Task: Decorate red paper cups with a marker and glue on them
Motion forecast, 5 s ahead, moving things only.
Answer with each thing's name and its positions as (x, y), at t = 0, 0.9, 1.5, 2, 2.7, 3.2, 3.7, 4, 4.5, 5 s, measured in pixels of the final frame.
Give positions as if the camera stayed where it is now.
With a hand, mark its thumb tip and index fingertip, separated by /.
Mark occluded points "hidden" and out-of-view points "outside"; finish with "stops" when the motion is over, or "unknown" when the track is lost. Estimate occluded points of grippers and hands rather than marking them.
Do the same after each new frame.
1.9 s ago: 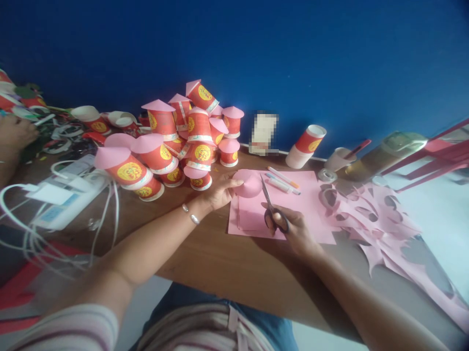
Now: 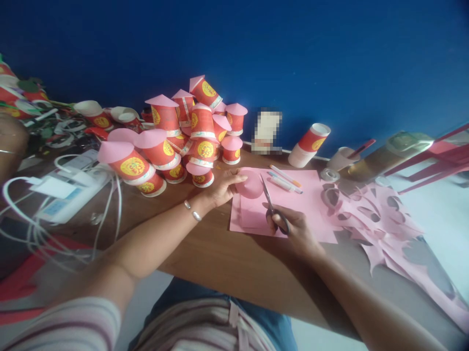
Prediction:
black-handled scissors: (271, 208) (271, 208) (270, 209) (270, 209) (270, 210) (270, 210) (270, 210) (271, 209) (292, 198) (274, 206)
right hand: (270, 213)/(261, 215) (271, 212)/(265, 221) (270, 213)/(260, 210) (268, 215)/(260, 210) (269, 214)/(259, 210) (268, 216)/(260, 210) (268, 214)/(260, 211) (270, 213)/(262, 210) (287, 200)/(292, 196) (271, 213)/(266, 204)

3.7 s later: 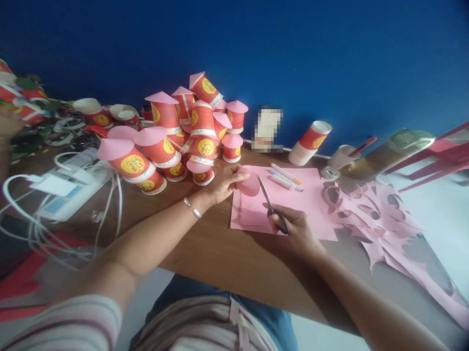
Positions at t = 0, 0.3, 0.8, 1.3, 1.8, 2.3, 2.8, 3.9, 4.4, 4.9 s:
pink paper cone: (248, 181) (248, 181) (246, 177) (248, 184) (248, 188) (248, 189) (248, 189) (241, 173) stops
black-handled scissors: (270, 208) (272, 207) (293, 196) (275, 203) (270, 208) (269, 208) (269, 209) (268, 204) (263, 221) (265, 220)
left hand: (250, 175)/(240, 177) (249, 175)/(241, 178) (247, 168)/(243, 172) (250, 175)/(244, 178) (254, 182)/(244, 182) (255, 181)/(244, 182) (254, 181)/(243, 182) (245, 163)/(237, 169) (242, 161)/(240, 161) (242, 161)/(240, 164)
right hand: (269, 211)/(261, 208) (270, 211)/(263, 208) (288, 197)/(293, 193) (271, 211)/(267, 202) (267, 216)/(261, 207) (266, 216)/(261, 207) (266, 214)/(260, 208) (275, 211)/(269, 205) (272, 214)/(273, 219) (265, 189)/(262, 193)

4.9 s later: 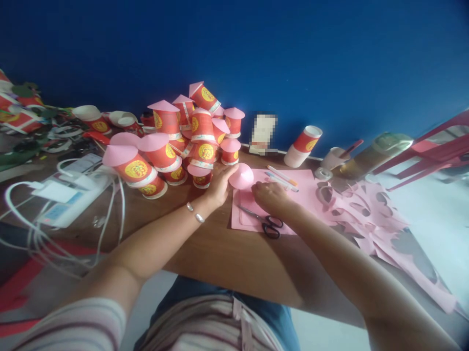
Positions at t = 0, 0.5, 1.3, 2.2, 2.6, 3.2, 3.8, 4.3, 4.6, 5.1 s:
pink paper cone: (241, 176) (247, 180) (260, 185) (260, 184) (257, 188) (252, 182) (252, 181) (235, 193) (202, 198) (195, 195)
left hand: (241, 164)/(239, 167) (242, 169)/(242, 170) (254, 181)/(247, 185) (252, 187)/(246, 187) (250, 185)/(242, 187) (244, 185)/(238, 183) (244, 182)/(236, 185) (228, 194)/(221, 199) (195, 200)/(188, 208) (191, 213)/(189, 211)
right hand: (263, 191)/(260, 195) (339, 197)/(329, 194) (269, 187)/(272, 196) (268, 188)/(272, 199) (268, 189)/(271, 199) (266, 191)/(262, 190) (263, 193)/(259, 194) (261, 198)/(256, 198) (260, 200)/(254, 199) (259, 202)/(253, 200)

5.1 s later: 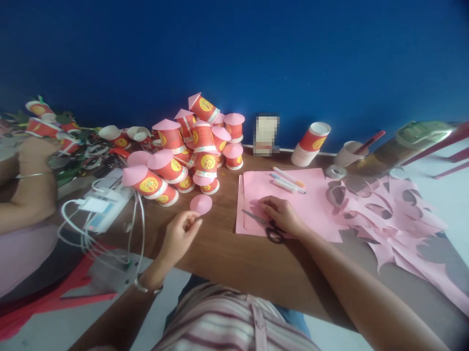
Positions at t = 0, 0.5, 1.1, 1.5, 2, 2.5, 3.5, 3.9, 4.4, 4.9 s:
black-handled scissors: (267, 226) (267, 226) (263, 224) (288, 224) (313, 210) (316, 212) (323, 219) stops
red paper cup: (315, 137) (315, 137) (315, 137) (315, 137) (315, 137) (315, 137) (315, 137) (315, 137) (313, 132) (325, 110)
left hand: (199, 219)/(197, 217) (198, 212)/(207, 207) (251, 202)/(260, 196) (257, 206)/(265, 195) (268, 231)/(281, 221) (281, 242)/(284, 210) (257, 234)/(267, 224) (260, 230)/(264, 230) (260, 225)/(258, 228) (255, 213)/(256, 210)
right hand: (263, 206)/(258, 204) (263, 207)/(256, 204) (255, 225)/(252, 216) (294, 230)/(290, 230) (317, 213)/(315, 212) (318, 212)/(315, 210) (314, 193)/(314, 183) (311, 132)/(325, 112) (314, 124)/(318, 118) (334, 103)/(339, 89)

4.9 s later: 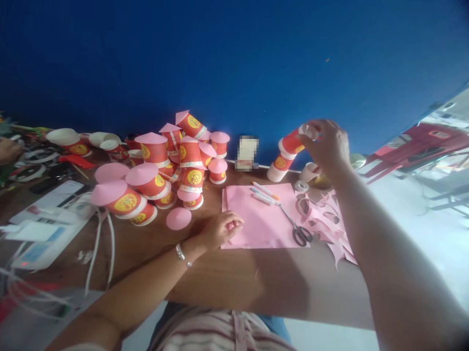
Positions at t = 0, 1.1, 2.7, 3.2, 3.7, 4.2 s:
red paper cup: (296, 141) (232, 209) (257, 215) stops
white marker with orange end: (265, 191) (266, 192) (251, 199) (267, 203) (266, 204) (271, 204)
left hand: (241, 227)/(242, 224) (225, 204)/(234, 203) (254, 201)/(252, 201) (252, 203)/(252, 201) (246, 199)/(246, 205) (249, 201)/(248, 206)
right hand: (302, 137)/(304, 127) (276, 196)/(273, 196) (252, 209)/(250, 210) (262, 203)/(257, 200) (265, 202)/(259, 201) (266, 201)/(262, 201)

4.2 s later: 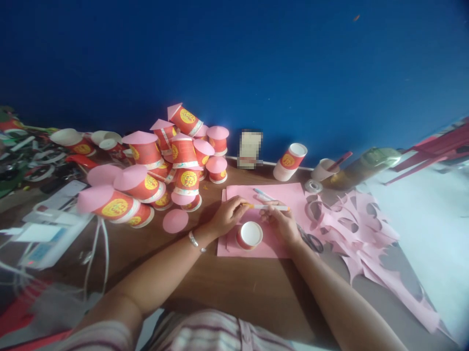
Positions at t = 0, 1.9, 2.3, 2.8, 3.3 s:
red paper cup: (249, 236) (249, 215) (241, 201) (236, 205) hidden
white marker with orange end: (274, 208) hidden (287, 207) (273, 214) (267, 217)
left hand: (248, 205)/(248, 210) (246, 211)/(253, 201) (236, 198)/(240, 194) (239, 196)/(247, 197) unknown

